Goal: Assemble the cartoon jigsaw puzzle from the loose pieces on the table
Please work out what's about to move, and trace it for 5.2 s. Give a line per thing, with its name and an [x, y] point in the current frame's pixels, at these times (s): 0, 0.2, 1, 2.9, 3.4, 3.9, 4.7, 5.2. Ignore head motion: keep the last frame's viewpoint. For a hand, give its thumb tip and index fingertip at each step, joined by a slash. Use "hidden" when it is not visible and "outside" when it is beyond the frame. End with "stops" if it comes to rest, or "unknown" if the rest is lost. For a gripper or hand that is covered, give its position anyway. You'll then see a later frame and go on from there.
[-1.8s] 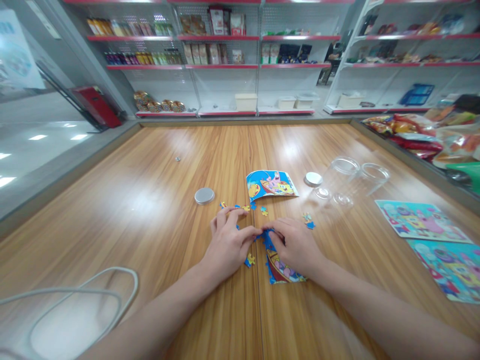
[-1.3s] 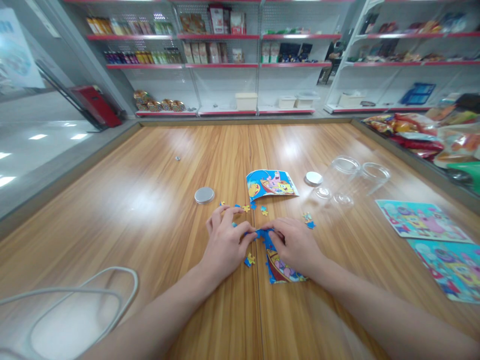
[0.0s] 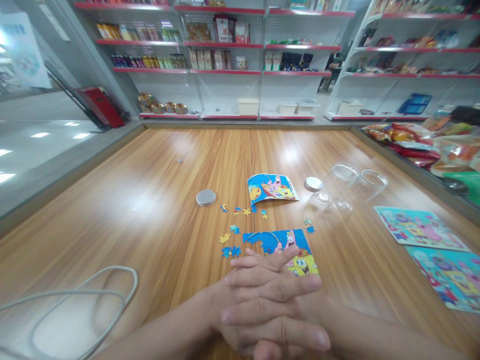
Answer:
left hand: [271, 281]/[264, 257] [261, 286]/[254, 264] unknown

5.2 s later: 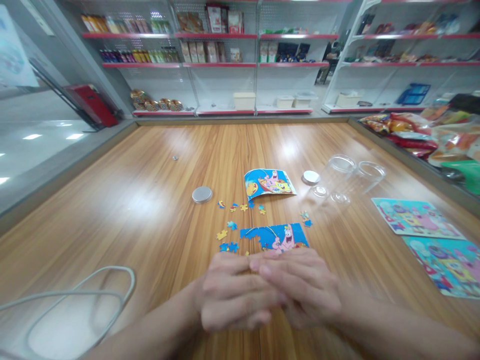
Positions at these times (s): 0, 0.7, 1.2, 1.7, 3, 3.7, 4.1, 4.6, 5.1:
yellow and blue puzzle piece: hidden [247, 258] [247, 258] [246, 259] [237, 261] stops
left hand: [278, 268]/[278, 278] [248, 229]/[255, 227] [247, 231]/[258, 226] [214, 218]/[218, 209] [222, 226]/[233, 222] [227, 222]/[237, 215] [233, 222]/[236, 215] [233, 220]/[234, 219] [234, 221]/[234, 220]
right hand: [270, 274]/[260, 276] [266, 238]/[258, 237] [277, 235]/[265, 241] [263, 256]/[250, 258] [268, 243]/[256, 246] [268, 244]/[259, 248] [268, 243]/[259, 248] [267, 247]/[261, 252] [269, 245]/[263, 252]

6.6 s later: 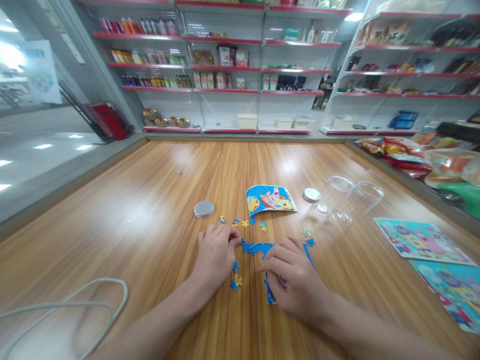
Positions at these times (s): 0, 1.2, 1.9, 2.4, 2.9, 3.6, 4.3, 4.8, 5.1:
partly assembled cartoon jigsaw puzzle: [263, 248] [263, 248] [263, 248] [263, 248] [307, 258] stops
blue and teal puzzle piece: [242, 242] [246, 262] [247, 262] [250, 268] [250, 268] [255, 270] [255, 271] [255, 266] [253, 264]
left hand: [235, 238]/[238, 241] [240, 240]/[250, 244] [237, 251]/[245, 259] [237, 247]/[251, 248] [245, 256]/[261, 259] [250, 252]/[257, 251] [249, 251]/[259, 254] stops
right hand: [271, 266]/[262, 275] [257, 286]/[250, 279] [265, 278]/[253, 271] [257, 273]/[260, 270] [254, 278]/[258, 271] [258, 272]/[262, 272] [258, 275]/[261, 271] [260, 270]/[260, 267] [258, 266]/[259, 266]

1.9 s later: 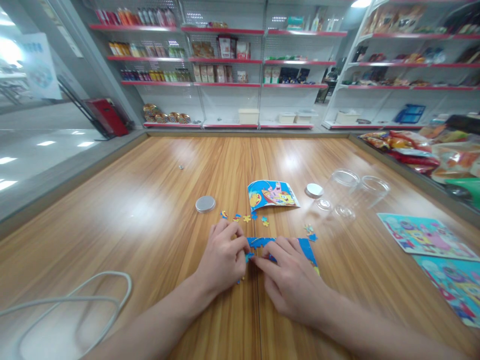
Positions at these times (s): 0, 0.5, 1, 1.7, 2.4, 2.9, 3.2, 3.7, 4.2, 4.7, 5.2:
partly assembled cartoon jigsaw puzzle: [303, 247] [303, 247] [309, 253] [312, 253] [312, 254] [313, 254] [285, 300] stops
blue and teal puzzle piece: [249, 257] [252, 262] [252, 263] [257, 264] [257, 265] [257, 260] stops
left hand: [239, 246]/[247, 254] [239, 242]/[253, 243] [247, 251]/[263, 254] [252, 246]/[259, 246] [251, 246]/[261, 249] [247, 248]/[259, 252] stops
right hand: [267, 272]/[255, 266] [259, 267]/[262, 265] [256, 272]/[260, 265] [260, 267]/[264, 267] [260, 270]/[263, 265] [262, 264]/[262, 262] [260, 261]/[261, 260] [261, 267]/[263, 276] [260, 269]/[261, 278] [263, 269]/[260, 274] [264, 292]/[250, 292]

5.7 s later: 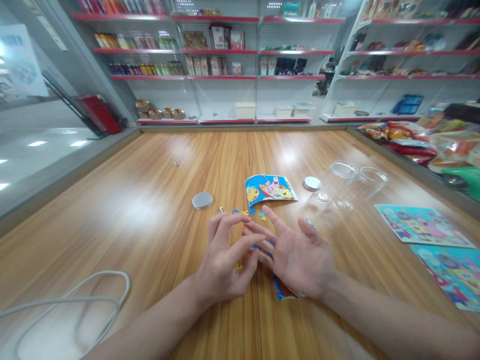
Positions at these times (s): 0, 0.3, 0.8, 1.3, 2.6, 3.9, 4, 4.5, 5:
left hand: [252, 248]/[262, 237] [265, 260]/[274, 255] [265, 261]/[266, 266] [266, 260]/[271, 264] [261, 255]/[266, 267] [268, 256]/[270, 264] [267, 256]/[269, 265] [268, 260]/[268, 266] [263, 254]/[264, 263]
right hand: [297, 216]/[262, 211] [300, 215]/[257, 219] [295, 220]/[254, 231] [297, 221]/[252, 224] [300, 219]/[258, 217] [298, 218]/[253, 221] stops

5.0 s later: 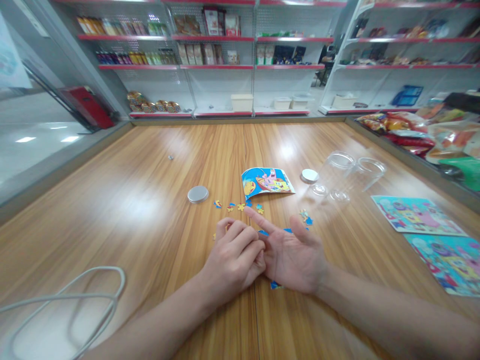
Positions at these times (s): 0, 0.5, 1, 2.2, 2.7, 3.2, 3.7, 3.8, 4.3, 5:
yellow and blue puzzle piece: hidden hidden hidden [234, 265] [241, 280] [239, 288] [247, 305] [252, 289] [270, 232] [268, 232]
left hand: [259, 246]/[260, 255] [266, 254]/[267, 260] [262, 251]/[258, 261] [217, 231]/[220, 219] [226, 248]/[231, 261] [226, 247]/[219, 266] [223, 239]/[229, 253] [224, 233]/[235, 244] [240, 232]/[252, 229] [243, 233]/[253, 231]
right hand: [292, 214]/[250, 214] [294, 212]/[252, 212] [294, 220]/[249, 213] [245, 278]/[245, 273] [259, 303]/[239, 298] [252, 294]/[240, 287] [253, 309]/[253, 306] [254, 293]/[253, 299] [279, 227]/[272, 228] [273, 233]/[268, 230]

